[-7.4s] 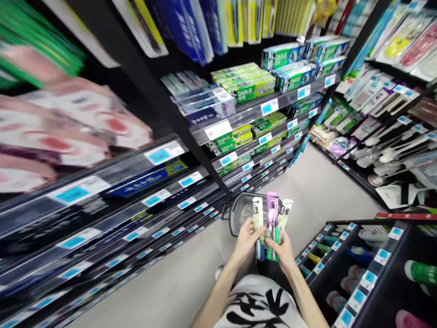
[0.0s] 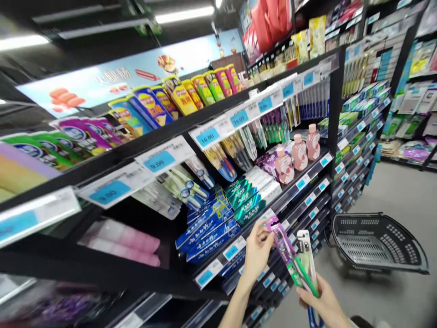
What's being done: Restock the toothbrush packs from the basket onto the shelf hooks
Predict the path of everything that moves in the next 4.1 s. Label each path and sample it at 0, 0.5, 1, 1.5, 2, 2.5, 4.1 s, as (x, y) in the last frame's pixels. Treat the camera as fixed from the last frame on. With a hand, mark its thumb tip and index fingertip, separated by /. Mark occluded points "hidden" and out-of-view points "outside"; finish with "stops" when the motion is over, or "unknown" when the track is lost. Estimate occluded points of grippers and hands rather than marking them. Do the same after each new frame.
purple and green toothbrush pack: (287, 255) (293, 236) (331, 191) (333, 132) (318, 125) (318, 121) (313, 124)
white and light green toothbrush pack: (309, 269) (335, 235) (359, 204) (353, 151) (339, 140) (338, 134) (327, 137)
left hand: (275, 232)/(270, 220) (272, 212)/(259, 199) (311, 154)/(300, 160) (324, 102)/(309, 103) (295, 98)/(296, 94) (297, 88)/(295, 86) (298, 93)/(288, 85)

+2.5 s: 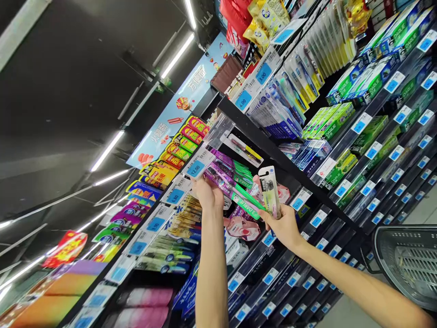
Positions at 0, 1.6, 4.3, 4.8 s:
white and light green toothbrush pack: (271, 197) (262, 201) (255, 306) outside
left hand: (201, 163)/(200, 159) (205, 166)/(194, 161) (240, 282)/(244, 272) (157, 323)/(163, 303)
right hand: (257, 211)/(267, 219) (254, 214)/(259, 223) unknown

